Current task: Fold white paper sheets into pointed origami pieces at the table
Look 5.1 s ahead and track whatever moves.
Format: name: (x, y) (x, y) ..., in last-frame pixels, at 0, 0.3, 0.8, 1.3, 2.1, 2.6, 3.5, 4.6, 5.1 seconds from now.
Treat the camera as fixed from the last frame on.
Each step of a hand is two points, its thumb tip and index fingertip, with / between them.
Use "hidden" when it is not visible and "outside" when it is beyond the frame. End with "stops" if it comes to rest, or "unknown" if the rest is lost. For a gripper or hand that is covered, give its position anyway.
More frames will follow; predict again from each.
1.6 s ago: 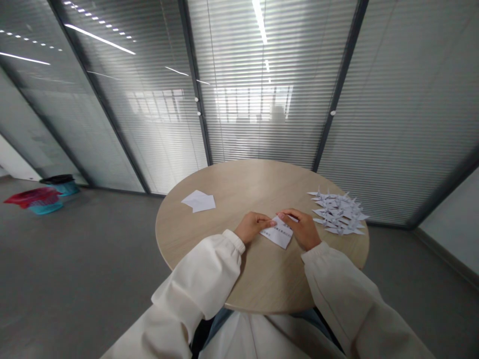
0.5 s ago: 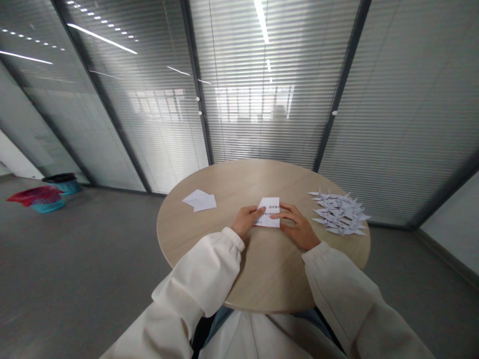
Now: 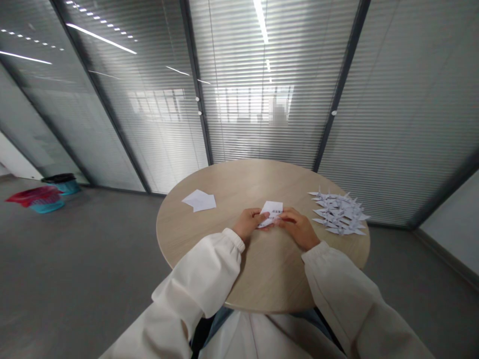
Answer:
white paper with printed text: (272, 213) (273, 214) (274, 217) (273, 218) (274, 218) (278, 218) (279, 213) (279, 220) (279, 225)
left hand: (273, 215)/(272, 218) (276, 221)/(277, 219) (279, 226)/(280, 223) (279, 223)/(279, 226) (279, 222)/(279, 230) (283, 231)/(282, 232) (273, 212)/(271, 213) (269, 208)/(270, 210) (272, 210)/(271, 212)
right hand: (275, 221)/(275, 221) (277, 220)/(280, 219) (277, 220)/(282, 218) (278, 219)/(283, 219) (278, 219)/(285, 216) (278, 219)/(282, 204) (281, 214)/(285, 207) (277, 221)/(279, 215) (274, 224)/(275, 216)

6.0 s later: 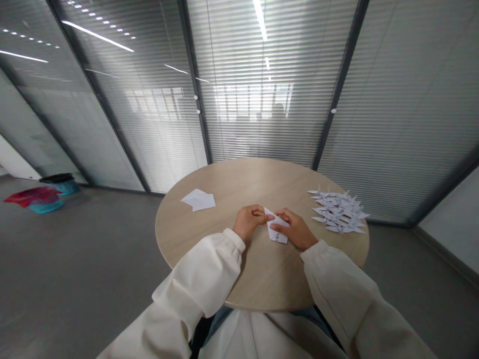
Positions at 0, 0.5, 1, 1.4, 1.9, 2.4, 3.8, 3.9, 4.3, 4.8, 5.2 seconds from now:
white paper with printed text: (277, 227) (275, 227) (274, 228) (273, 227) (275, 227) (273, 222) (273, 222) (273, 222) (274, 219) stops
left hand: (276, 217)/(270, 217) (271, 208)/(268, 215) (270, 208)/(266, 217) (269, 206)/(264, 219) (276, 215)/(271, 219) (270, 209)/(266, 214) (274, 214)/(270, 219) stops

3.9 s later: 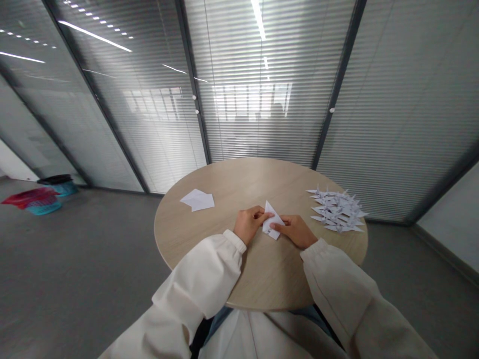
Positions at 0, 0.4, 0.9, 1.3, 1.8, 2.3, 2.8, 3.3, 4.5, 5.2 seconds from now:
white paper with printed text: (272, 221) (273, 219) (276, 216) (275, 217) (276, 217) (277, 215) (278, 213) (279, 211) (274, 213) (276, 217)
right hand: (271, 225)/(270, 227) (274, 223)/(271, 225) (275, 219)/(273, 221) (274, 220)/(273, 222) (274, 219)/(273, 220) (275, 218)/(273, 218) (276, 216)/(274, 216) (281, 211)/(280, 215) (280, 211)/(279, 218) (282, 214)/(282, 208)

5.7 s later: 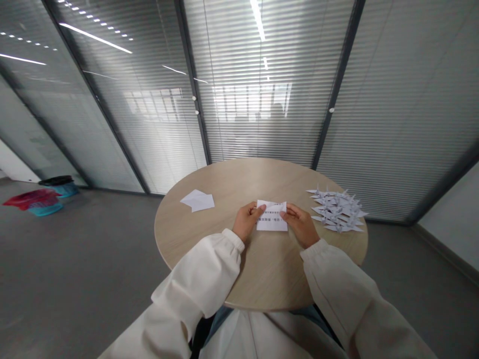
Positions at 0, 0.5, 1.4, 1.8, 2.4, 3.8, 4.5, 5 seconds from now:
white paper with printed text: (272, 215) (272, 216) (266, 220) (265, 220) (264, 220) (268, 226) (267, 228) (267, 231)
right hand: (280, 213)/(277, 206) (281, 213)/(278, 201) (279, 220)/(267, 217) (275, 222)/(266, 222) (276, 222)/(267, 222) (272, 223)/(272, 224) (272, 225)/(272, 226) (270, 225)/(270, 227)

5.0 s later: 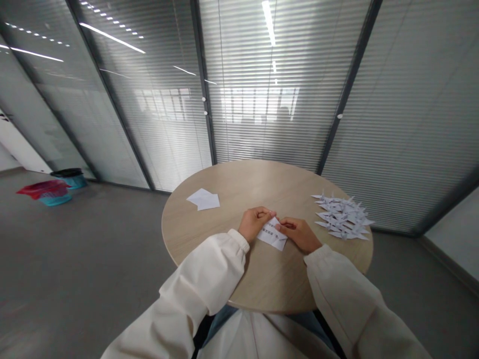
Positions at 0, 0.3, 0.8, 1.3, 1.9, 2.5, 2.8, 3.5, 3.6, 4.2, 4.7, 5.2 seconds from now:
left hand: (277, 213)/(275, 220) (276, 211)/(273, 221) (272, 209)/(267, 222) (273, 210)/(269, 221) (280, 221)/(275, 222) (275, 210)/(272, 221) (278, 223)/(274, 222) (279, 223)/(275, 218) (279, 222)/(275, 217) (278, 220)/(274, 213) (277, 217)/(272, 211) (279, 222)/(273, 211)

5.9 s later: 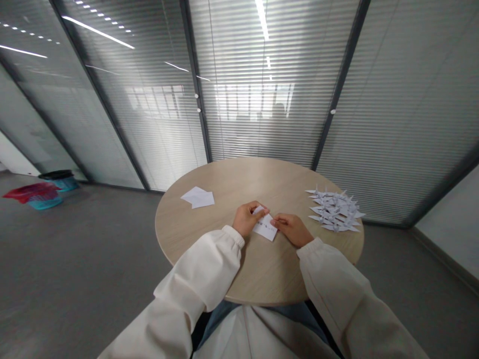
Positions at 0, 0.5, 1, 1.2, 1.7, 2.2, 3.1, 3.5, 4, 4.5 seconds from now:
white paper with printed text: (264, 224) (264, 223) (266, 220) (270, 217) (273, 223) (274, 225) (267, 209) (271, 214) stops
left hand: (270, 211)/(267, 213) (267, 204)/(266, 214) (263, 201)/(266, 209) (263, 200)/(268, 206) (269, 205)/(270, 206) (276, 220)/(271, 228) (269, 210)/(271, 211) (274, 216)/(277, 216) (277, 219)/(277, 220) (277, 221)/(278, 221)
right hand: (271, 222)/(271, 227) (271, 221)/(271, 226) (275, 216)/(275, 223) (280, 211)/(278, 215) (281, 212)/(279, 215) (281, 211)/(278, 201) (275, 216)/(273, 217) (277, 215)/(277, 216) (276, 216)/(280, 202) (276, 217)/(280, 201)

